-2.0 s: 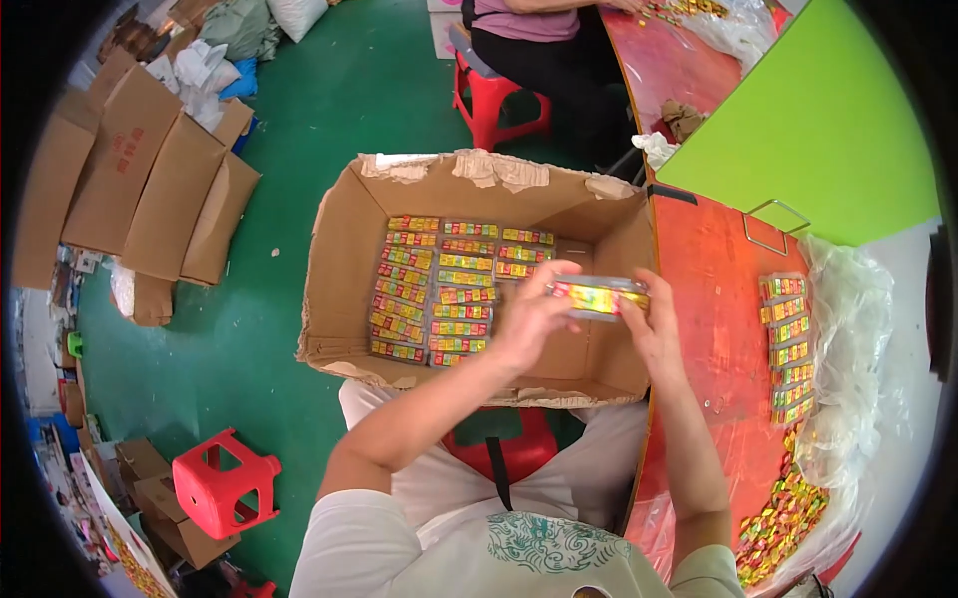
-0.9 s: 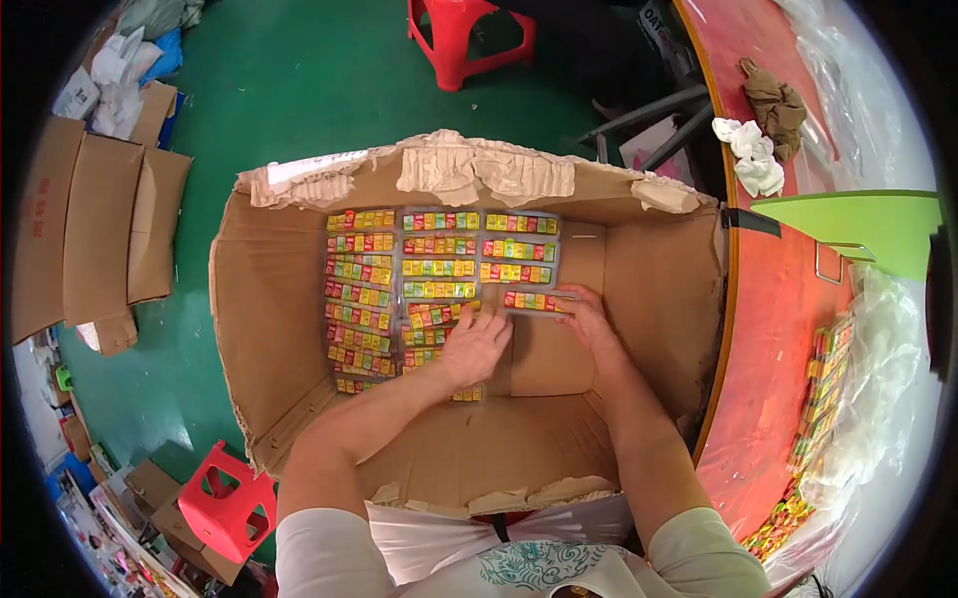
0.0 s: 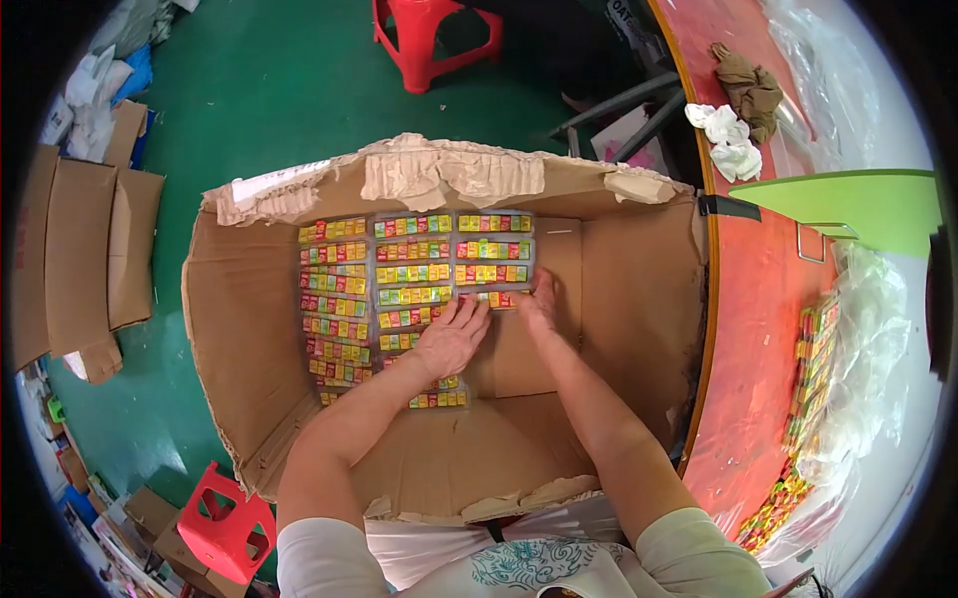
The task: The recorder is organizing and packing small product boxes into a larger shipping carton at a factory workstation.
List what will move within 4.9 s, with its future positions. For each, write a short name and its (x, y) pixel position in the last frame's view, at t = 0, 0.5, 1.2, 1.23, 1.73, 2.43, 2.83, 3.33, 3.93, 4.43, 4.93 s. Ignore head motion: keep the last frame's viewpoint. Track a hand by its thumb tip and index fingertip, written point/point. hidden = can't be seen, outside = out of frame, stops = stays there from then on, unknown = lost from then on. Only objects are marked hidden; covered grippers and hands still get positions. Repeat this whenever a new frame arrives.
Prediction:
clear pack of colorful small boxes: (806, 442) (806, 442) (806, 442) (806, 442) (784, 402) (760, 445) (709, 480) (663, 513) (515, 358) (523, 320) (490, 324)
left hand: (478, 344)/(489, 317) (490, 333)/(498, 310) (686, 490)/(703, 473) (701, 500)/(718, 485) (763, 463)/(761, 437) (714, 481)/(724, 441) (667, 510)/(647, 462) (636, 533)/(637, 505) (482, 365)/(489, 339) (478, 351)/(468, 331) (500, 341)/(503, 342)
right hand: (516, 288)/(540, 268) (532, 279)/(548, 269) (819, 427)/(828, 416) (824, 427)/(829, 419) (812, 396)/(809, 391) (784, 439)/(782, 436) (742, 465)/(743, 458) (700, 492)/(711, 475) (546, 336)/(536, 321) (544, 312)/(538, 306) (510, 321)/(515, 309)

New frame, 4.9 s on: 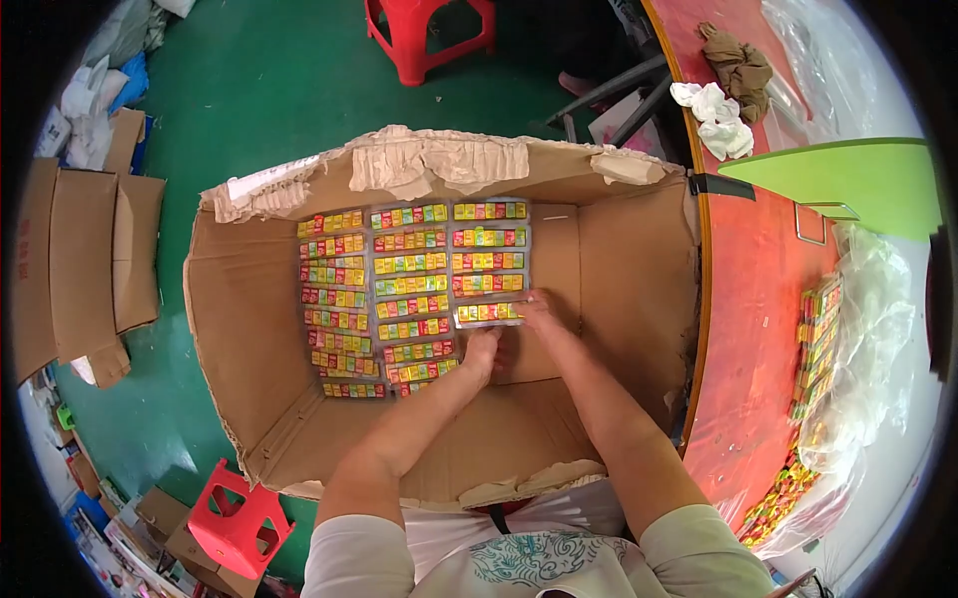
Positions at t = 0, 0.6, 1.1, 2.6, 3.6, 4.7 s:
clear pack of colorful small boxes: (810, 398) (810, 398) (810, 398) (747, 414) (647, 473) (525, 328)
left hand: (501, 329)/(504, 329) (486, 326)/(493, 335) (474, 315)/(474, 320) (697, 484)/(708, 444) (616, 503)/(615, 474) (498, 349)/(489, 334)
right hand: (511, 309)/(516, 296) (518, 291)/(522, 291) (683, 398)/(691, 361) (781, 418)/(799, 404) (694, 473)/(704, 447) (549, 321)/(546, 318)

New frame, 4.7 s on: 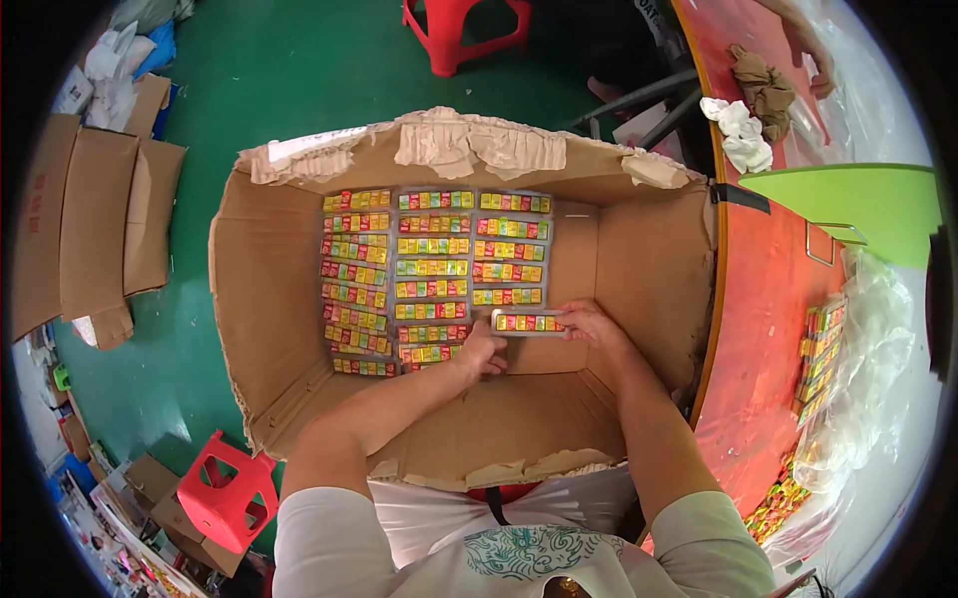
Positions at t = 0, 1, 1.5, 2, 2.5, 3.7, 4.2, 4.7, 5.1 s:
clear pack of colorful small boxes: (530, 323) (514, 324) stops
clear pack of colorful small boxes: (809, 393) (809, 393) (809, 393) (809, 393) (809, 393) (701, 491) (694, 490) (678, 515) (663, 526)
left hand: (504, 340)/(495, 326) (513, 374)/(513, 352) (516, 358)/(523, 339) (499, 360)/(505, 352) (569, 425)/(575, 382) (661, 509)/(647, 462) (660, 488)/(658, 452) (647, 525)/(649, 498) (655, 527)/(654, 493)
right hand: (555, 317)/(552, 315) (536, 322)/(541, 314) (538, 317)/(542, 314) (551, 325)/(551, 315) (813, 397)/(805, 392) (733, 445)/(738, 439) (740, 444)/(734, 436) (712, 459)/(710, 452) (702, 464)/(700, 455)

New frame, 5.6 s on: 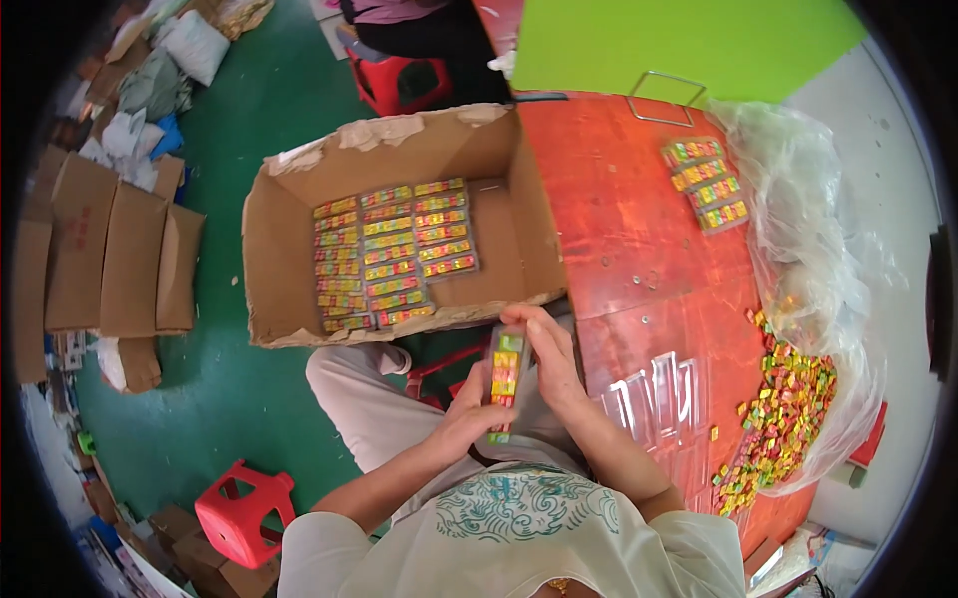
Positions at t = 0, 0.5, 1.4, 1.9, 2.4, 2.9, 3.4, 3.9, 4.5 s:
clear pack of colorful small boxes: (504, 381) (450, 392) (454, 276) (467, 270) (452, 279) (449, 282) (465, 287) (445, 285) (445, 285)
left hand: (509, 407)/(506, 365) (481, 427)/(475, 386) (468, 310)/(471, 291) (490, 308)/(496, 288) (448, 337)/(447, 337) (436, 337)/(438, 335) (370, 323)/(382, 311) (355, 430)/(370, 438) (356, 415)/(375, 422)
right hand: (533, 321)/(509, 315) (471, 383)/(458, 354) (481, 285)/(477, 277) (515, 298)/(511, 295) (490, 296)/(489, 290) (480, 301)/(487, 295) (505, 293)/(513, 295) (495, 316)/(498, 321) (460, 339)/(456, 339)

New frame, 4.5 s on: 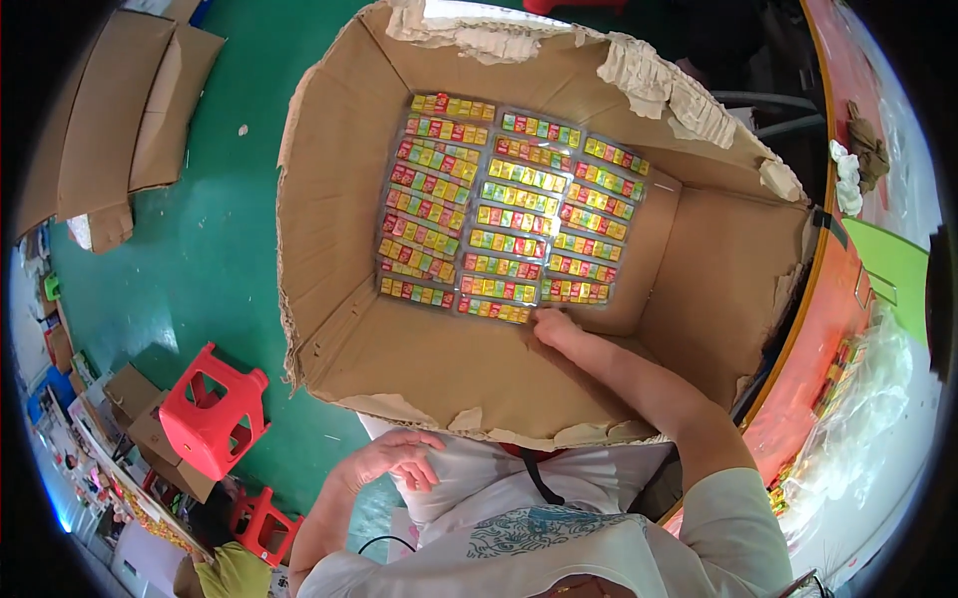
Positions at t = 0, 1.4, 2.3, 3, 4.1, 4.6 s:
clear pack of colorful small boxes: hidden hidden (843, 432) (808, 427) (718, 505) (599, 357)
left hand: (424, 449)/(439, 448) (418, 447)/(436, 440) (692, 527)/(698, 498) (742, 452)/(763, 416) (643, 465)/(675, 417) (548, 346)/(563, 302)
right hand: (538, 327)/(530, 318) (605, 329)/(603, 320) (838, 404)/(837, 397) (808, 394)/(806, 391) (715, 439)/(717, 403) (604, 340)/(593, 329)

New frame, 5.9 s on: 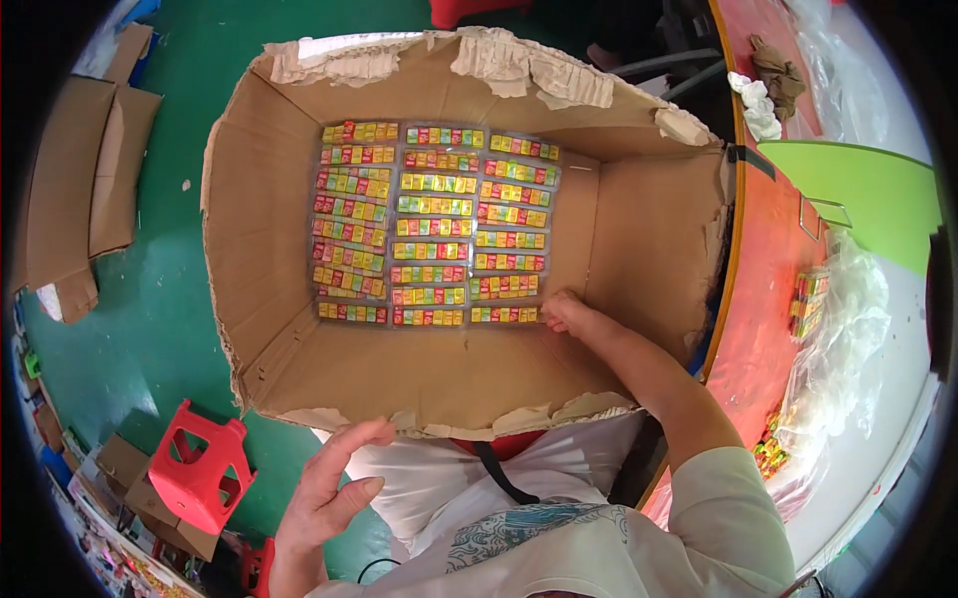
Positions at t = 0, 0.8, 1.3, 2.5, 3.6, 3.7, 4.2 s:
clear pack of colorful small boxes: (807, 323) (807, 323) (807, 323) (714, 349) (633, 427) (631, 423) (603, 403)
left hand: (385, 489)/(376, 422) (392, 484)/(389, 423) (606, 490)/(626, 445) (690, 408)/(675, 363) (641, 456)/(639, 423) (642, 454)/(636, 418) (587, 454)/(590, 398)
right hand: (535, 311)/(539, 310) (550, 272)/(554, 266) (789, 321)/(797, 306) (755, 347)/(765, 331) (669, 424)/(691, 390) (668, 423)/(695, 381) (624, 419)/(614, 375)

